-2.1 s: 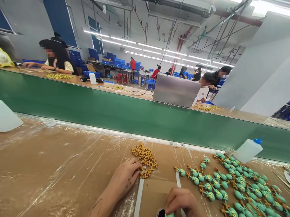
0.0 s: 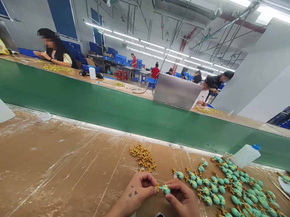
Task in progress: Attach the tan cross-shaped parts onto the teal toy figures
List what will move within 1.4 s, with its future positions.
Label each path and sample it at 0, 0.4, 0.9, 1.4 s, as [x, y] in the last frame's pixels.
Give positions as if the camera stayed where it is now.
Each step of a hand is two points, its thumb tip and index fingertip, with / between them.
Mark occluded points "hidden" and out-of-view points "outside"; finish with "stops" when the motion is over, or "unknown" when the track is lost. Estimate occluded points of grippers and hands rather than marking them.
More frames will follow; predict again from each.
teal toy figure: [166, 189] [165, 189] [165, 186] [175, 173]
tan cross-shaped part: [158, 187] [157, 185] [158, 182] [169, 170]
left hand: [157, 191]/[154, 188] [155, 189]/[154, 185] [151, 182]/[151, 179] [152, 180]/[151, 180]
right hand: [169, 197]/[167, 191] [167, 196]/[165, 190] [167, 193]/[166, 187] [176, 178]/[176, 175]

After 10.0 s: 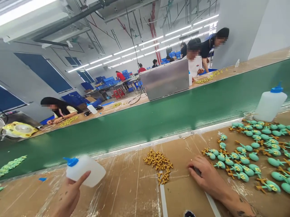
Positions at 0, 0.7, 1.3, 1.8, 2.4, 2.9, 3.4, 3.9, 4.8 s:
white squeeze bottle with blue cap: [86, 171] [80, 167] [76, 165] stops
teal toy figure: hidden hidden hidden [146, 194] [192, 188] [188, 204] [193, 211] [193, 212] [182, 196]
teal toy figure: hidden hidden hidden [143, 199] hidden hidden hidden [151, 188] [165, 197]
tan cross-shaped part: hidden hidden hidden hidden hidden hidden hidden [156, 185] [173, 197]
right hand: [191, 168]/[189, 172] [196, 172]/[193, 171] unknown

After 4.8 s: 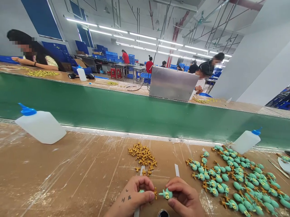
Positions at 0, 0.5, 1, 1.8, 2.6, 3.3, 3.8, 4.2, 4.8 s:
teal toy figure: [167, 194] [165, 195] [168, 187] [181, 170] stops
teal toy figure: [142, 192] [143, 194] [147, 192] [153, 189] [173, 196] [173, 212] [173, 209] [168, 194] [166, 194]
tan cross-shaped part: [155, 193] [157, 195] [160, 187] [175, 169] stops
tan cross-shaped part: hidden hidden hidden hidden hidden hidden [148, 180] [157, 193] [157, 192]
left hand: [156, 195]/[152, 192] [154, 197]/[153, 196] [152, 181]/[152, 171] [153, 187]/[152, 178] [138, 169]/[142, 173] [140, 172]/[142, 176] [148, 184]/[147, 184] [156, 198]/[153, 195] [158, 198]/[154, 195]
right hand: [171, 204]/[168, 192] [168, 203]/[166, 191] [171, 193]/[168, 185] [168, 189]/[166, 180] [176, 205]/[171, 192] outside/[166, 208] outside/[169, 203] [172, 204]/[169, 191] [168, 204]/[166, 191]

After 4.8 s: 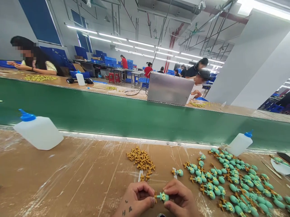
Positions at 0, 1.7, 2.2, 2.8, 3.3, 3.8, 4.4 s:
teal toy figure: [164, 197] [190, 186] stops
teal toy figure: hidden outside [154, 197] [179, 209] outside [174, 216] [174, 203]
tan cross-shaped part: [156, 197] [181, 182] stops
left hand: [157, 202]/[152, 200] outside [157, 200]/[154, 187] [134, 169]/[138, 167] [143, 177]/[142, 183] [140, 176]/[141, 181] [158, 192]/[154, 192]

